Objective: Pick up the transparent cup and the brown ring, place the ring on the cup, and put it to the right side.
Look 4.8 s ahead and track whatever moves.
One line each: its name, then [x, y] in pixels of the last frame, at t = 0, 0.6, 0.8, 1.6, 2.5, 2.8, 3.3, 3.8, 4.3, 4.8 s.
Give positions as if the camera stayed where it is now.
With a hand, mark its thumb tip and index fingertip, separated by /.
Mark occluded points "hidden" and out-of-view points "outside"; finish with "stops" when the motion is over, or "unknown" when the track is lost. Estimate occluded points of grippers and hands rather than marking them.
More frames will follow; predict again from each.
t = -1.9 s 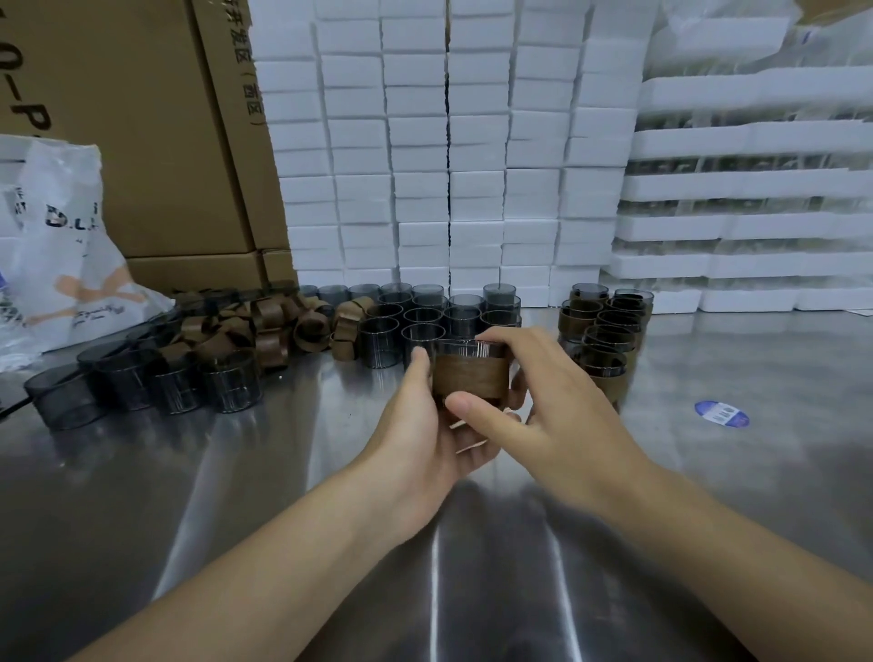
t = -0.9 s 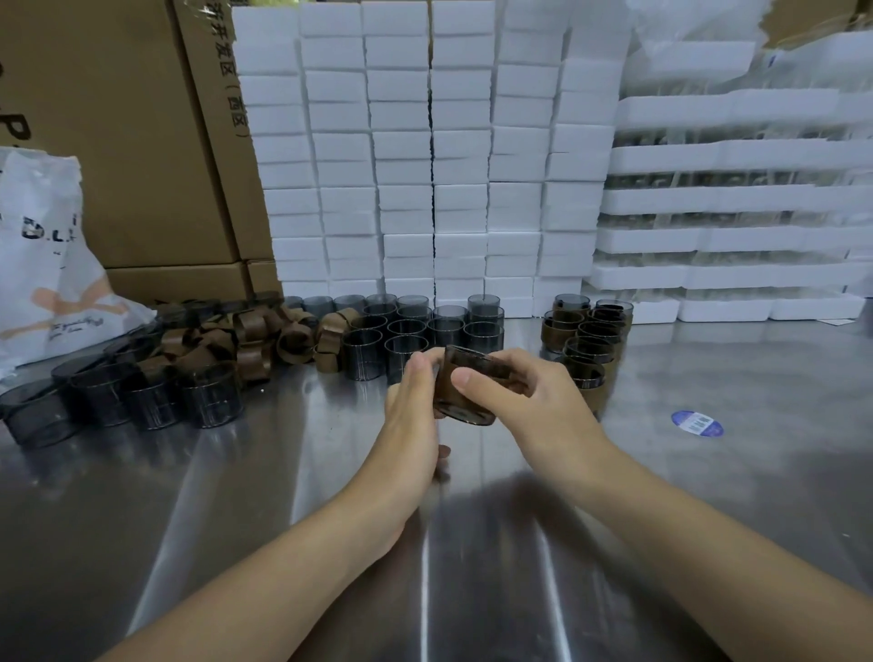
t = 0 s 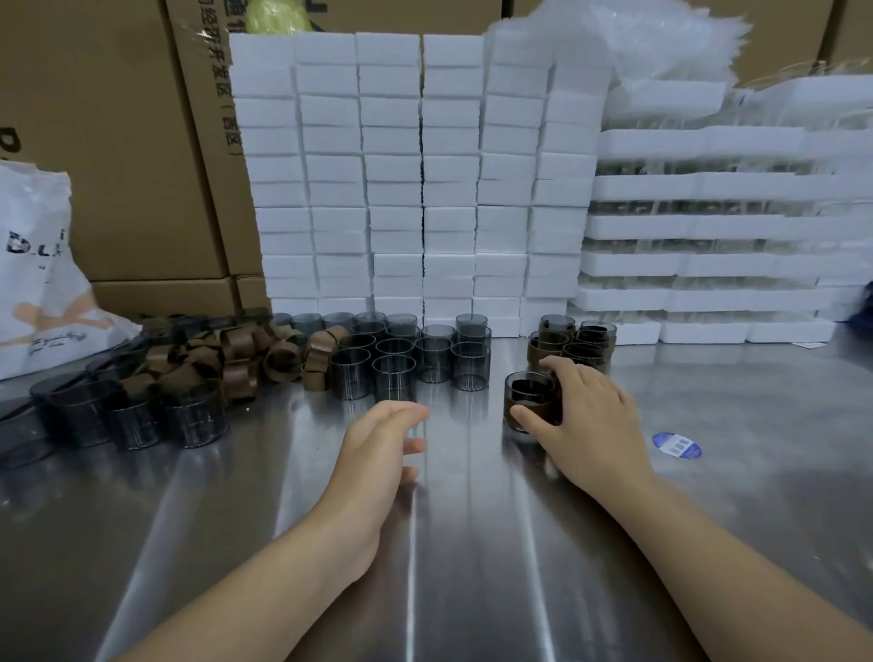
transparent cup with brown ring: [529, 401] [517, 376] [525, 368] stops
smoky transparent cup: [471, 366] [471, 366] [471, 366] [460, 364] [436, 375] [433, 378] [423, 375] [461, 395] [434, 379] [429, 391]
left hand: [417, 411]/[430, 416] [434, 423]/[445, 429] [441, 424]/[453, 430] [464, 444]/[474, 436] [453, 436]/[424, 350] [425, 449]/[432, 353] [393, 365]/[443, 400] [470, 429]/[444, 358] [449, 393]/[411, 344] [464, 407]/[410, 364]
right hand: [516, 404]/[540, 362] [519, 406]/[524, 374] [496, 422]/[496, 380] [467, 387]/[475, 364] [455, 402]/[452, 386] [444, 408]/[455, 337] [438, 404]/[448, 342] [445, 417]/[465, 361] [443, 407]/[470, 338] [475, 370]/[471, 366]

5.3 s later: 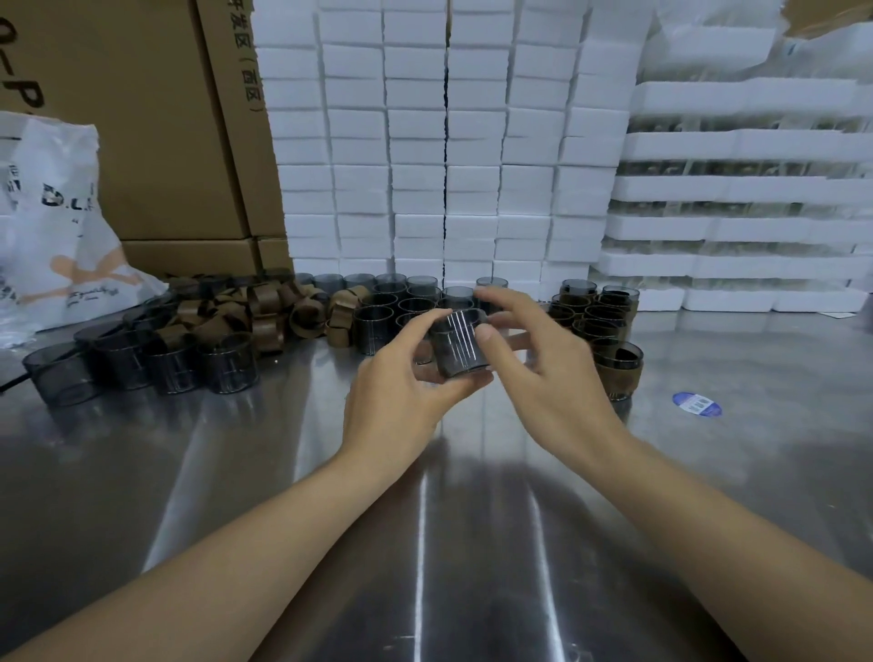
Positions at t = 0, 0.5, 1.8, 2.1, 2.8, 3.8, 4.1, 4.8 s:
smoky transparent cup: [461, 341] [449, 329] [473, 330] [477, 335] [484, 352] [473, 361] [465, 360] [496, 350]
left hand: [496, 367]/[462, 309] [477, 352]/[448, 307] [488, 388]/[454, 298] [489, 389]/[465, 285] [450, 384]/[463, 310] [335, 347]/[268, 331] [331, 332]/[285, 331] [443, 358]/[447, 287]
right hand: [482, 328]/[471, 291] [465, 315]/[467, 277] [490, 312]/[460, 343] [485, 314]/[469, 342] [484, 327]/[478, 351] [473, 340]/[472, 357] [463, 342]/[464, 359] [487, 342]/[503, 338]

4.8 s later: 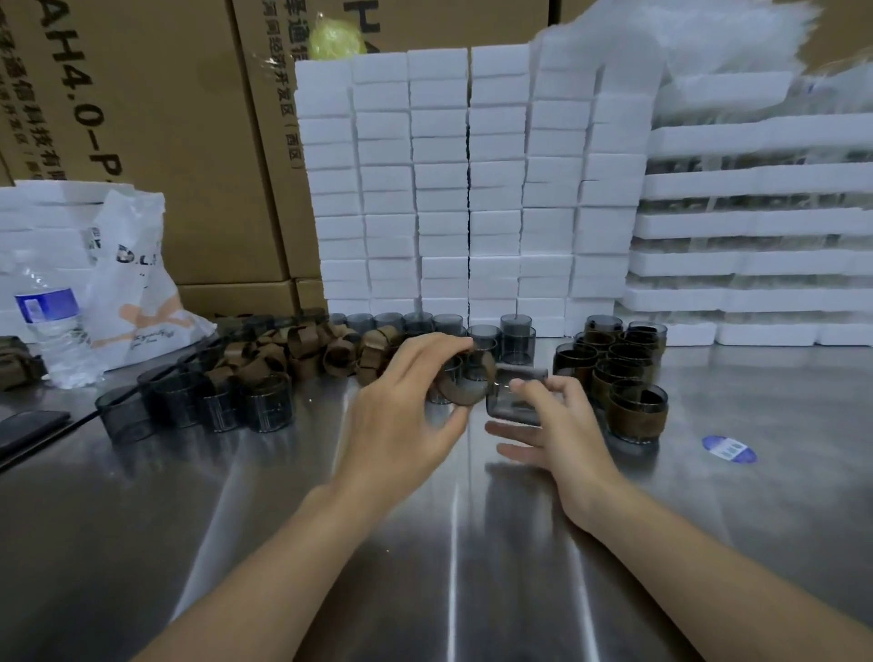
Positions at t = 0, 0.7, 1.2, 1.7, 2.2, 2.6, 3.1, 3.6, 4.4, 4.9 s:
smoky transparent cup: [517, 393] [517, 395] [520, 397] [514, 397] [509, 403] [521, 400] [498, 411] [469, 392] [471, 404] [468, 401]
brown ring: [465, 375] [483, 398] [495, 399] [493, 399] [489, 406] [514, 406] [503, 416] [470, 389] [470, 402] [468, 400]
left hand: [464, 404]/[466, 337] [467, 420]/[495, 357] [475, 374]/[481, 371] [473, 369]/[486, 409] [458, 356]/[484, 389] [466, 340]/[497, 379] [492, 350]/[519, 368] [443, 378]/[500, 405] [455, 362]/[516, 398] [456, 370]/[513, 394]
right hand: [508, 386]/[523, 381] [470, 407]/[517, 369] [465, 418]/[518, 372] [468, 409]/[513, 368] [461, 416]/[498, 362] [483, 402]/[509, 338] [472, 409]/[493, 331] [464, 425]/[481, 365] [455, 433]/[483, 400] [453, 431]/[483, 408]

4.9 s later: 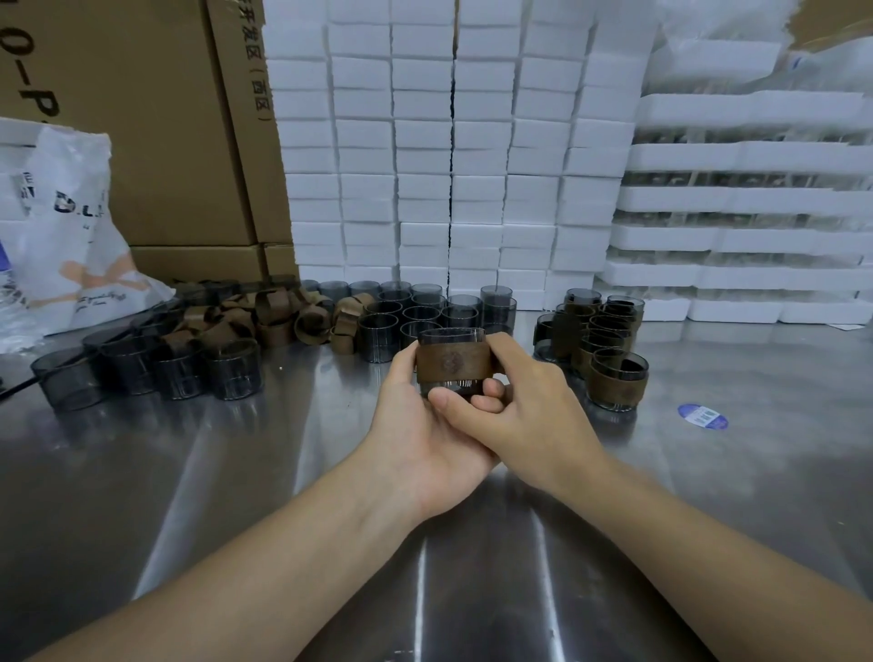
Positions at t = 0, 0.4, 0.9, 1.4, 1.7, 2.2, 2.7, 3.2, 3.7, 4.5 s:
smoky transparent cup: [454, 362] [458, 364] [476, 360] [518, 340] [528, 367] [538, 354] [538, 373] [564, 352] stops
brown ring: [454, 360] [458, 365] [473, 365] [514, 348] [528, 381] [537, 362] [537, 381] [565, 360] stops
left hand: [440, 331]/[500, 356] [421, 328]/[505, 365] [444, 329]/[492, 353] [430, 347]/[446, 358] [430, 350]/[457, 368] [435, 350]/[464, 372] [430, 345]/[466, 371] [428, 339]/[470, 369] [448, 353]/[485, 380] [465, 342]/[499, 368]
right hand: [438, 393]/[468, 372] [442, 398]/[473, 371] [460, 365]/[469, 354] [484, 362]/[517, 330] [503, 400]/[533, 358] [515, 372]/[547, 325] [524, 381]/[548, 322] [504, 385]/[515, 365] [481, 374]/[487, 379] [510, 304]/[509, 304]

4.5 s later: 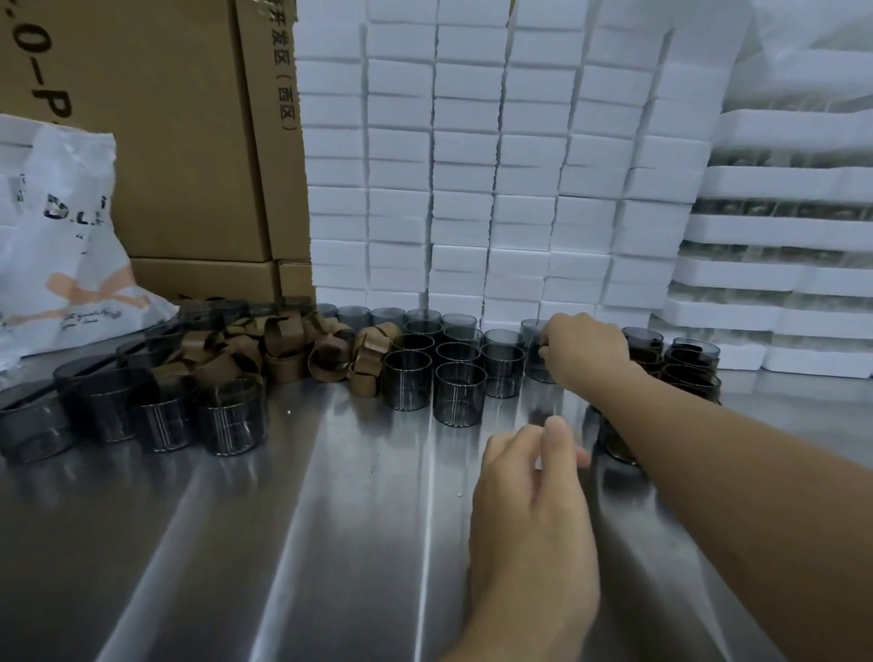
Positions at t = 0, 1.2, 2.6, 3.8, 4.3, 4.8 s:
smoky transparent cup: [542, 355] [599, 408] [614, 446] [575, 412] [600, 424] [590, 395]
left hand: [539, 409]/[586, 447] [550, 490]/[568, 369] [641, 488]/[595, 379] [610, 434]/[585, 367] [624, 472]/[569, 367] [611, 425]/[599, 390]
right hand: [562, 344]/[559, 344] [551, 422]/[596, 371] [569, 474]/[578, 382] [580, 477]/[553, 345] [620, 388]/[526, 402] [607, 392]/[538, 379]

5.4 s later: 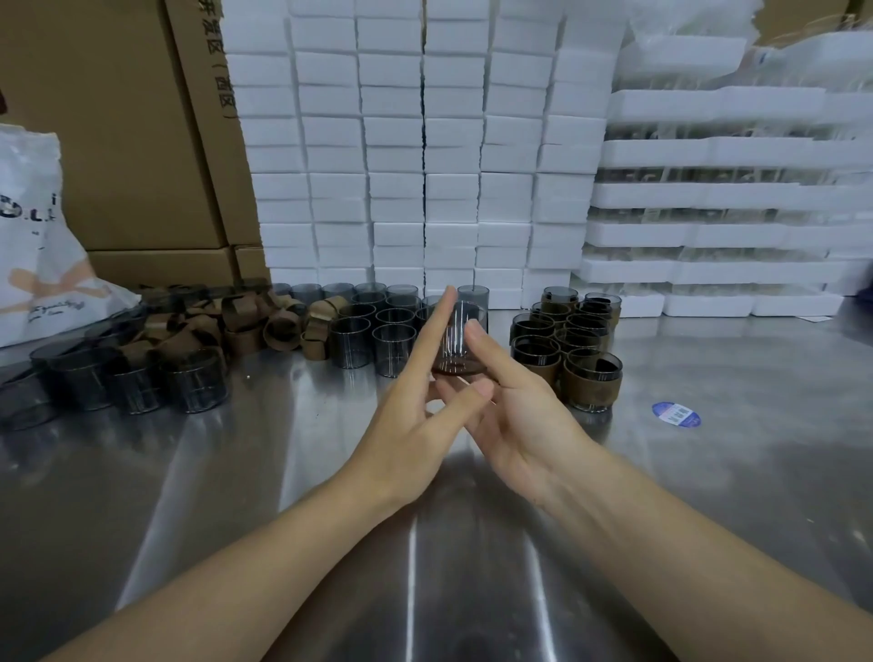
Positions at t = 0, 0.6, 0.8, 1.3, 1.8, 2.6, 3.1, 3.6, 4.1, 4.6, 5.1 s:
smoky transparent cup: [460, 338] [461, 378] [448, 385] [436, 389] [480, 362] [467, 369] [486, 366] [473, 375] [461, 379] [454, 354] [443, 357]
brown ring: hidden hidden hidden [303, 329] [418, 403] [437, 391] [452, 370] [459, 384] [466, 393] [465, 363] [443, 350]
left hand: [488, 382]/[455, 289] [389, 382]/[394, 313] [320, 355]/[301, 328] [306, 319]/[309, 318] [441, 420]/[427, 375] [448, 390]/[436, 356] [449, 347]/[452, 362] [440, 335]/[466, 350] [446, 332]/[472, 350] [428, 323]/[453, 336] [406, 336]/[470, 361]
right hand: [466, 327]/[437, 339] [446, 367]/[457, 361] [425, 381]/[446, 368] [413, 387]/[439, 362] [451, 358]/[489, 326] [440, 429]/[455, 341] [427, 395]/[476, 338] [427, 405]/[455, 317] [426, 402]/[447, 309] [434, 384]/[460, 317] [433, 390]/[460, 330]

